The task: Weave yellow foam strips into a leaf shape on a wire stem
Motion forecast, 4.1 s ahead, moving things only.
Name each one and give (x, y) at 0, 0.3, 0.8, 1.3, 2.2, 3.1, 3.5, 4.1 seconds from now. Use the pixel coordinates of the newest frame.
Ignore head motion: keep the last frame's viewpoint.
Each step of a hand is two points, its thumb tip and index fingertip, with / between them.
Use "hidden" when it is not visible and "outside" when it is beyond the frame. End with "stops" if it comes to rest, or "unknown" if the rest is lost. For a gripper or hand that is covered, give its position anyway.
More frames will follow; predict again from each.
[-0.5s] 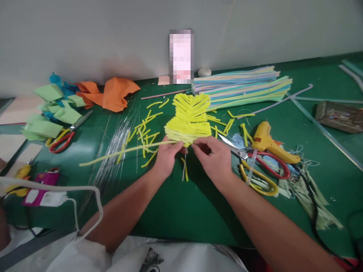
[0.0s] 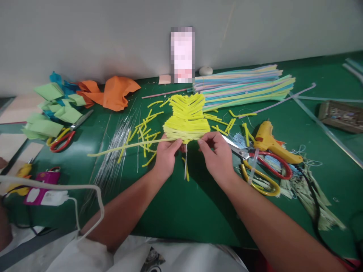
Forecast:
yellow woven leaf on wire stem: (187, 119) (183, 117) (190, 116) (189, 115) (196, 115) (196, 120) (203, 114) (199, 123)
long pale yellow fuzzy strip: (145, 144) (165, 138) (167, 141) (168, 141) (195, 140) (195, 140) (203, 140) (199, 140)
left hand: (183, 138)/(180, 135) (181, 136)/(177, 135) (186, 140)/(183, 135) (187, 139)/(181, 132) (184, 139)/(185, 137) (179, 138)/(180, 138) (176, 136)/(176, 136) (178, 140)/(181, 139)
right hand: (200, 140)/(202, 142) (217, 130)/(221, 134) (197, 137)/(196, 144) (199, 137)/(201, 144) (199, 137)/(198, 140) (197, 136)/(193, 141) (195, 140)/(194, 144) (205, 133)/(206, 143)

